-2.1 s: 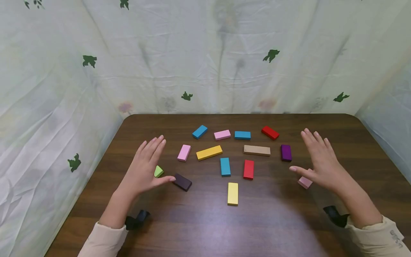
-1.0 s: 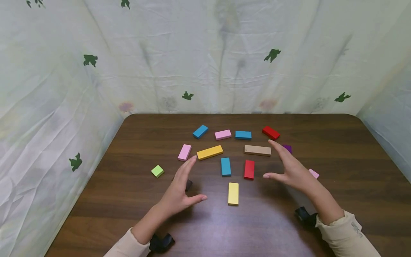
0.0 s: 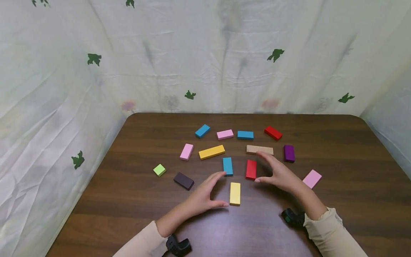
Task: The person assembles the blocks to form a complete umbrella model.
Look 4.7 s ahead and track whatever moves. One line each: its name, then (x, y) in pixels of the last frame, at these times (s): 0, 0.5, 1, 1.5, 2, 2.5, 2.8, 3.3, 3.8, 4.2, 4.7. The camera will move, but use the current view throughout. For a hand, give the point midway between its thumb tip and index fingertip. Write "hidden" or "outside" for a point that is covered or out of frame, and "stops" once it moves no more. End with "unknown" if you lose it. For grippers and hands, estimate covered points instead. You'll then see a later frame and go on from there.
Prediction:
red block: (251, 169) (251, 169) (250, 168) (245, 167) (243, 167) (241, 168) (240, 169) (240, 169) (240, 170) (240, 171) (240, 173)
left hand: (221, 187) (227, 191) (229, 191) (231, 190) (233, 188) (232, 187) (233, 187) (233, 187) (233, 187) (233, 188) (233, 192)
right hand: (249, 166) (247, 169) (245, 169) (240, 167) (238, 166) (237, 167) (236, 168) (235, 168) (232, 173) (233, 174) (232, 176)

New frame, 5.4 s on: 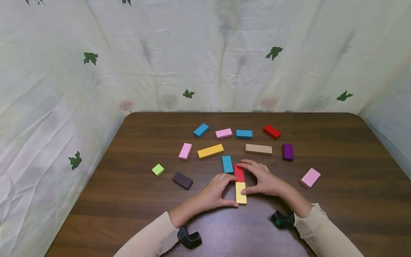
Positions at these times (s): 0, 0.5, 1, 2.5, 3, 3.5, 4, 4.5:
blue block: (227, 164) (227, 164) (228, 164) (229, 157) (233, 156) (235, 155) stops

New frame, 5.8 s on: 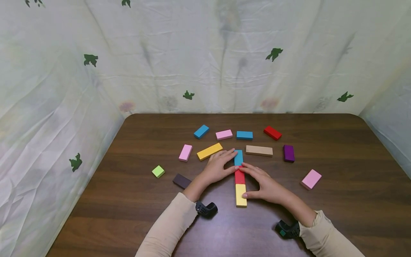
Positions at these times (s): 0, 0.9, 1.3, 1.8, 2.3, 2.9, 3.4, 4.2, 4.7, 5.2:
long golden yellow block: (210, 151) (210, 151) (210, 151) (210, 151) (210, 150) (218, 147) (224, 145) stops

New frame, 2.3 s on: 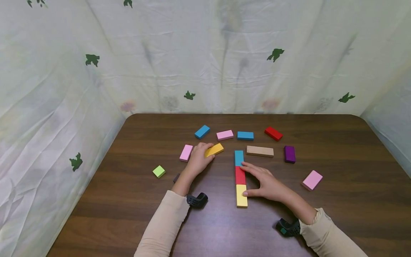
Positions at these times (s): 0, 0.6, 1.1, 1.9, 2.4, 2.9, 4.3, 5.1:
long golden yellow block: (211, 151) (218, 147) (224, 145) stops
left hand: (208, 150) (215, 146) (220, 144) (224, 145) (224, 146) (224, 146) (228, 152) (230, 159)

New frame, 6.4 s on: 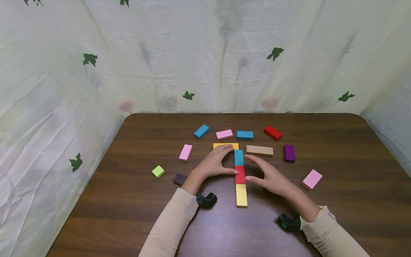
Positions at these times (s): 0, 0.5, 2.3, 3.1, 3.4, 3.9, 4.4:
long tan wooden block: (259, 150) (259, 150) (259, 151) (255, 148) (254, 147) (252, 146) (250, 147)
right hand: (239, 166) (242, 156) (254, 152) (251, 148) (249, 146) stops

